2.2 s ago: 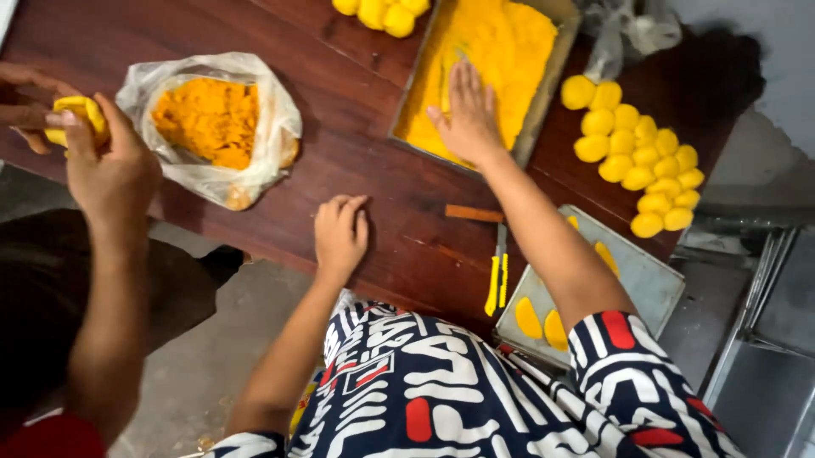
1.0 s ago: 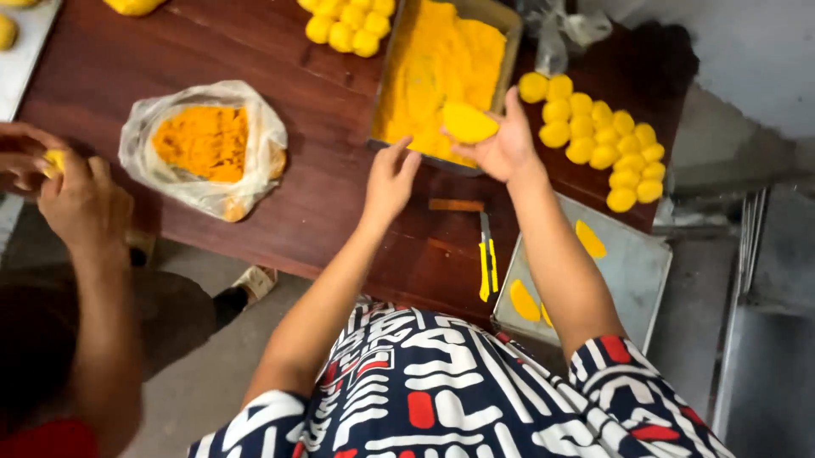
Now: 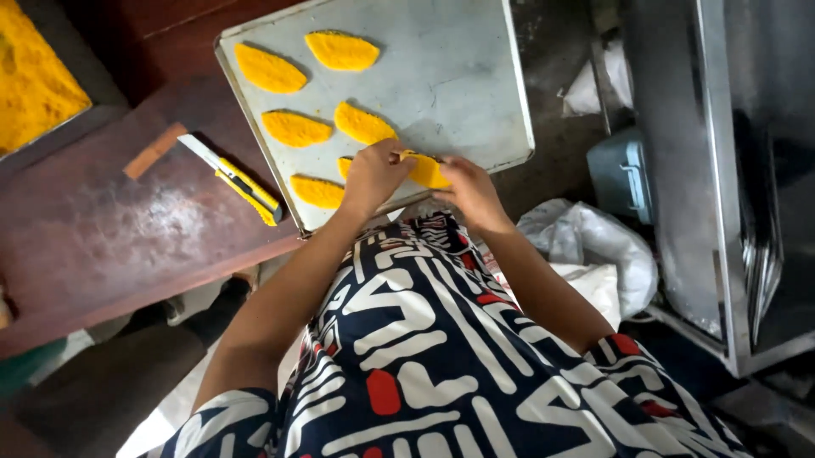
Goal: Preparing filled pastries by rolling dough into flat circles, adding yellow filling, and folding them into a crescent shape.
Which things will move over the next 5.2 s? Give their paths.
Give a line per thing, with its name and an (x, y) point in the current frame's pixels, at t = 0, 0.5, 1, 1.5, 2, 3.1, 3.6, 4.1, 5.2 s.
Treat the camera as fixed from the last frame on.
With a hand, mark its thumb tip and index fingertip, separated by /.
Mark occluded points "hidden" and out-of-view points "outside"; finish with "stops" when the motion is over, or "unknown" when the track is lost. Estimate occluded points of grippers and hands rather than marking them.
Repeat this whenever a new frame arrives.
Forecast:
yellow utility knife: (233, 178) (233, 178) (233, 178) (233, 178) (233, 178) (233, 178) (233, 178) (217, 167) (327, 242)
yellow dough piece: hidden hidden outside (186, 190) (157, 225) (139, 227) (172, 212) (170, 207) (168, 228)
left hand: (413, 160)/(402, 148) (409, 158)/(395, 150) (302, 202)/(287, 183) (79, 261)/(65, 255) (61, 261)/(39, 254) (74, 274)/(55, 257) (207, 269)/(175, 231) (205, 223)/(158, 194) (203, 223)/(140, 189)
right hand: (451, 162)/(438, 160) (446, 172)/(453, 163) outside (187, 175)/(184, 157) (101, 191)/(84, 151) (116, 198)/(101, 157) (206, 270)/(185, 228) (233, 199)/(213, 172) (308, 232)/(302, 206)

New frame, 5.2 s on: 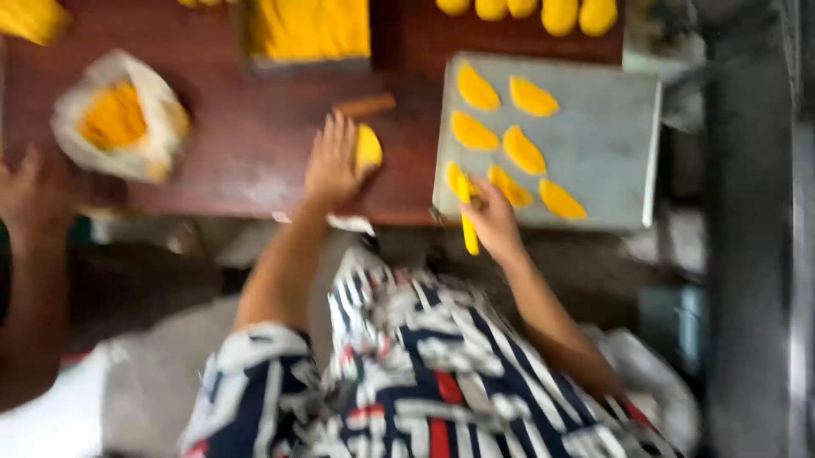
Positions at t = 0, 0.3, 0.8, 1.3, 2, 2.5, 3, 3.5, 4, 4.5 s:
yellow utility knife: (467, 219) (478, 203) (478, 222) (481, 223) (438, 210) (439, 198) (389, 161) (376, 158) (378, 199) (408, 106)
yellow dough piece: (360, 149) (373, 141) (377, 137) (362, 127) (360, 137) (370, 139) (354, 144) (363, 136) (371, 138) (371, 138)
left hand: (389, 157)/(363, 112) (397, 112)/(376, 68) (418, 89)/(410, 52) (425, 113)/(411, 68) (375, 135)/(360, 89) (390, 149)/(380, 103) (360, 174)/(358, 130) (342, 152)/(347, 121) (343, 148)/(347, 116) (356, 128)/(355, 108)
right hand: (468, 198)/(474, 176) (473, 197)/(483, 176) (471, 220)/(487, 202) (472, 216)/(490, 194) (436, 204)/(437, 190) (428, 194)/(433, 185) (378, 174)/(386, 133) (358, 163)/(372, 121) (354, 221)/(367, 177) (394, 114)/(397, 92)

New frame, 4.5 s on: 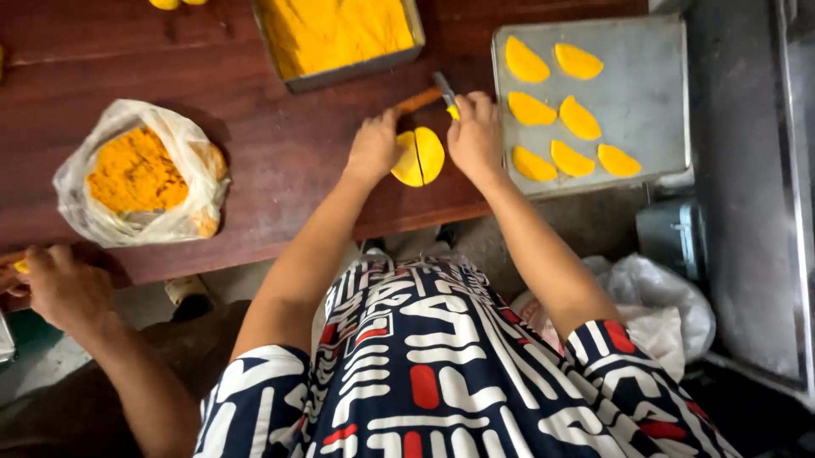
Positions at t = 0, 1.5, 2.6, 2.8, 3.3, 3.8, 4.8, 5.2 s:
yellow utility knife: (452, 109) (469, 117) stops
yellow dough piece: (429, 154) hidden (612, 148) (634, 135) (621, 117) hidden hidden hidden
yellow half-moon dough piece: (406, 159) (325, 213) (548, 169) (589, 146) (610, 118) (633, 89) outside outside
left hand: (403, 145)/(397, 124) (319, 222)/(317, 211) (591, 131)/(580, 133) (625, 122)/(606, 123) (617, 104)/(603, 97) (642, 51)/(626, 61) (322, 177)/(314, 166) (316, 178)/(310, 168)
right hand: (454, 124)/(457, 101) (276, 25)/outside (665, 127)/(610, 122) (675, 120)/(633, 116) (630, 126)/(629, 120) (662, 100)/(650, 88) (335, 11)/outside (289, 32)/outside

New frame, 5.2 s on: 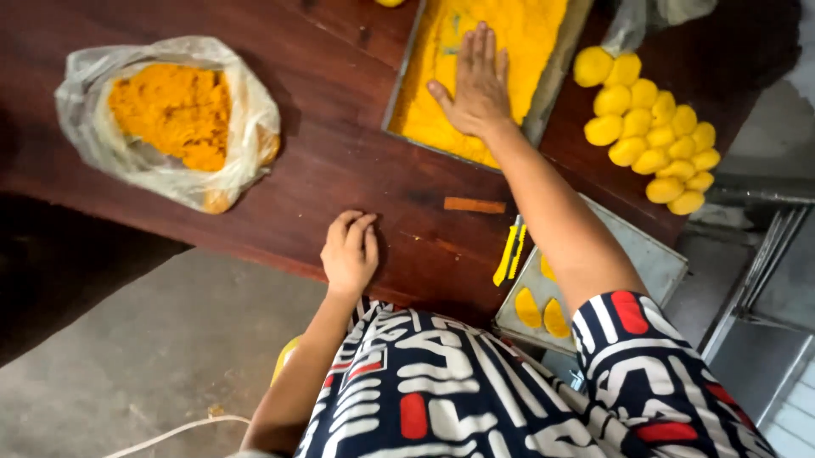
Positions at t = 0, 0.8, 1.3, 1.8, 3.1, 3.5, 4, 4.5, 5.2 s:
yellow half-moon dough piece: (503, 85) (549, 152) (621, 280) (637, 257) stops
yellow dough piece: hidden hidden hidden hidden (552, 227) (458, 252) (456, 244) (450, 241) (464, 251)
left hand: (369, 226)/(371, 215) (469, 181)/(466, 158) (614, 262)/(609, 258) (648, 247)/(642, 237) (357, 228)/(354, 214) (363, 216)/(363, 204) (362, 213)/(361, 200) (360, 217)/(358, 204) (451, 300)/(470, 266)
right hand: (432, 79)/(473, 28) (636, 134)/(541, 129) (674, 282)/(636, 266) (652, 265)/(646, 257) (560, 234)/(566, 214) (461, 216)/(481, 191) (458, 190)/(476, 166) (456, 184)/(476, 166) (449, 288)/(474, 255)

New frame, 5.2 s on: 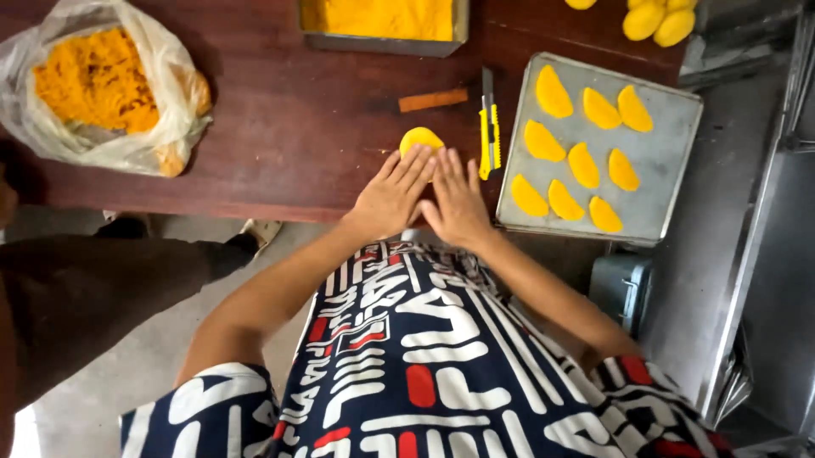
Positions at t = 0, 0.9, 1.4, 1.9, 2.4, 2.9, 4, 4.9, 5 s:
yellow utility knife: (489, 125) (489, 125) (489, 125) (489, 125) (491, 119) (517, 146) (493, 169) (427, 185) (427, 216)
yellow dough piece: (422, 149) (433, 175) (424, 164) (408, 172) (436, 168) (456, 169) (452, 172) (441, 158) (441, 158)
left hand: (424, 203)/(428, 158) (377, 266)/(353, 237) (346, 236)/(323, 202) (353, 188)/(336, 144) (433, 216)/(434, 165) (463, 184)/(441, 131) (434, 208)/(422, 156) (390, 190)/(383, 147) (392, 189)/(386, 146)
right hand: (423, 196)/(437, 153) (402, 195)/(425, 142) (393, 174)/(428, 124) (358, 194)/(392, 149) (485, 144)/(504, 120) (519, 166)/(540, 142) (484, 184)/(498, 163) (414, 212)/(437, 166) (412, 242)/(432, 195)

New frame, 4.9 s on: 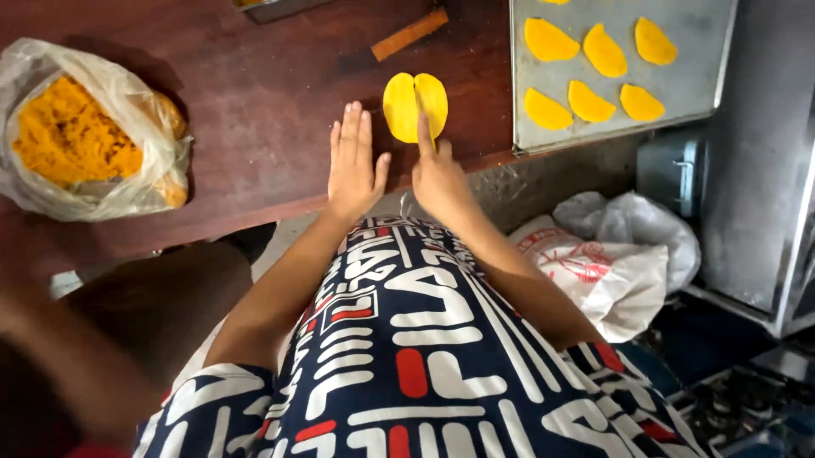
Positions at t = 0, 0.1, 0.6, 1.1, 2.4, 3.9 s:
yellow utility knife: (425, 135) (435, 167) (467, 63) (486, 74) stops
yellow dough piece: (416, 107) (416, 107) (416, 107) (431, 115) hidden (706, 91)
yellow half-moon dough piece: hidden (401, 107) (403, 114) (386, 136) (226, 146) (588, 120)
left hand: (387, 154)/(365, 112) (388, 153)/(367, 110) (402, 80)/(396, 67) (383, 133)/(372, 124) (213, 148)/(205, 136) (648, 85)/(644, 76)
right hand: (419, 170)/(428, 113) (425, 201)/(432, 146) (473, 83)/(480, 51) (427, 100)/(423, 79) outside (744, 59)/(669, 54)

